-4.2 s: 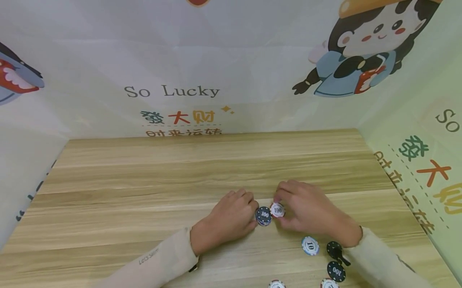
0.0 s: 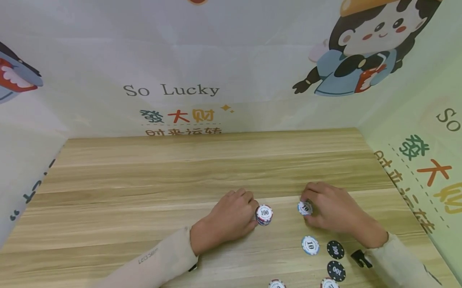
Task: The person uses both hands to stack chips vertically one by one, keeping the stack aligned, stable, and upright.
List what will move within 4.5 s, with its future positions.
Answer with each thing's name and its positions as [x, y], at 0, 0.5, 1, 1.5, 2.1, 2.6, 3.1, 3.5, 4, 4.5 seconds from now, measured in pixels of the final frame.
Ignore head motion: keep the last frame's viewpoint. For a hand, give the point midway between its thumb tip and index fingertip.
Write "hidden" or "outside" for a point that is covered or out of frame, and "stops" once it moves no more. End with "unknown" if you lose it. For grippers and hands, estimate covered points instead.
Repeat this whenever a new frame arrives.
white and blue 10 poker chip: [305, 208] [305, 208] [305, 208] [302, 208] [294, 208] [290, 208] [285, 208] [279, 209] [272, 210] [267, 212]
right hand: [293, 205] [294, 205] [294, 205] [290, 205] [284, 205] [281, 205] [275, 204] [270, 205] [264, 206] [260, 207]

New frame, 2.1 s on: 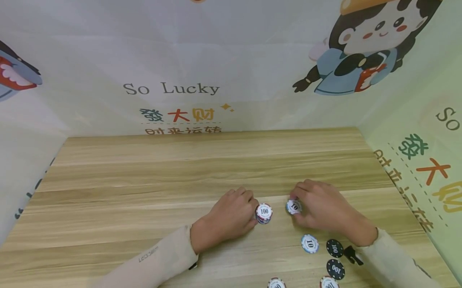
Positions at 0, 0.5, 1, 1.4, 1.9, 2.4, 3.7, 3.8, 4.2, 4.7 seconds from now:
white and blue 10 poker chip: [294, 206] [290, 207] [284, 206] [279, 207] [271, 209] [267, 210] stops
right hand: [284, 203] [280, 203] [274, 203] [270, 203] [263, 205] [259, 205] [257, 206] [257, 205] [264, 205] [275, 209]

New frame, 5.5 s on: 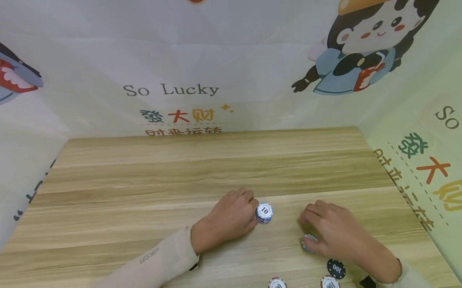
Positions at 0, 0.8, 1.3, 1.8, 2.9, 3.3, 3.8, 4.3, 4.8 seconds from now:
white and blue 10 poker chip: [309, 243] [310, 243] [310, 243] [310, 243] [291, 224] [281, 217] [271, 213] [266, 210] [265, 211]
right hand: [291, 224] [299, 234] [299, 236] [298, 237] [281, 220] [272, 213] [262, 207] [258, 205] [258, 206]

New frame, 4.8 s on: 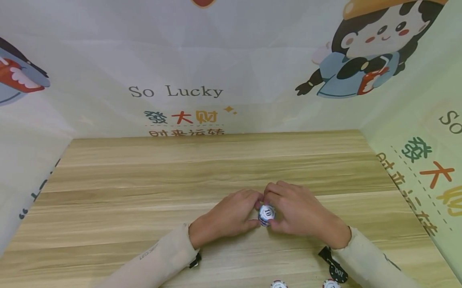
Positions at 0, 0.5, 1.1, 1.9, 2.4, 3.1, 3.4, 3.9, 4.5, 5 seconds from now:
black 100 poker chip: [336, 254] [336, 254] [336, 254] [338, 251] [336, 248] [322, 234] [310, 229] [293, 220] [277, 214] [270, 213]
right hand: [260, 208] [268, 207] [295, 221] [323, 245] [320, 243] [308, 228] [298, 223] [282, 215] [268, 208] [262, 206]

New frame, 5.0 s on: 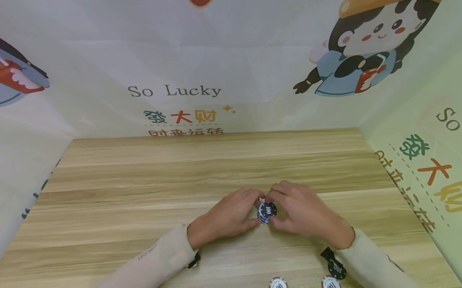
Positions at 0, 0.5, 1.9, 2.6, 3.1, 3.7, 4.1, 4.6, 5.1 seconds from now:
white and red 100 poker chip: [278, 283] [278, 283] [278, 283] [278, 283] [278, 281] [278, 278] [274, 250] [268, 226] [266, 212]
left hand: [255, 205] [253, 205] [252, 235] [274, 272] [272, 272] [270, 259] [265, 241] [260, 218] [257, 207]

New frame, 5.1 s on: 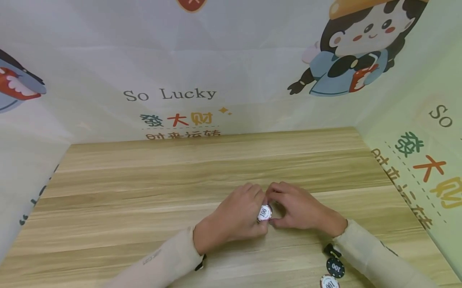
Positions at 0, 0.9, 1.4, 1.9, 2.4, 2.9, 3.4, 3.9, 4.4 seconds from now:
right hand: [260, 207] [260, 207] [261, 207] [264, 208] [279, 213] [299, 225] [312, 247] [317, 258] [321, 265]

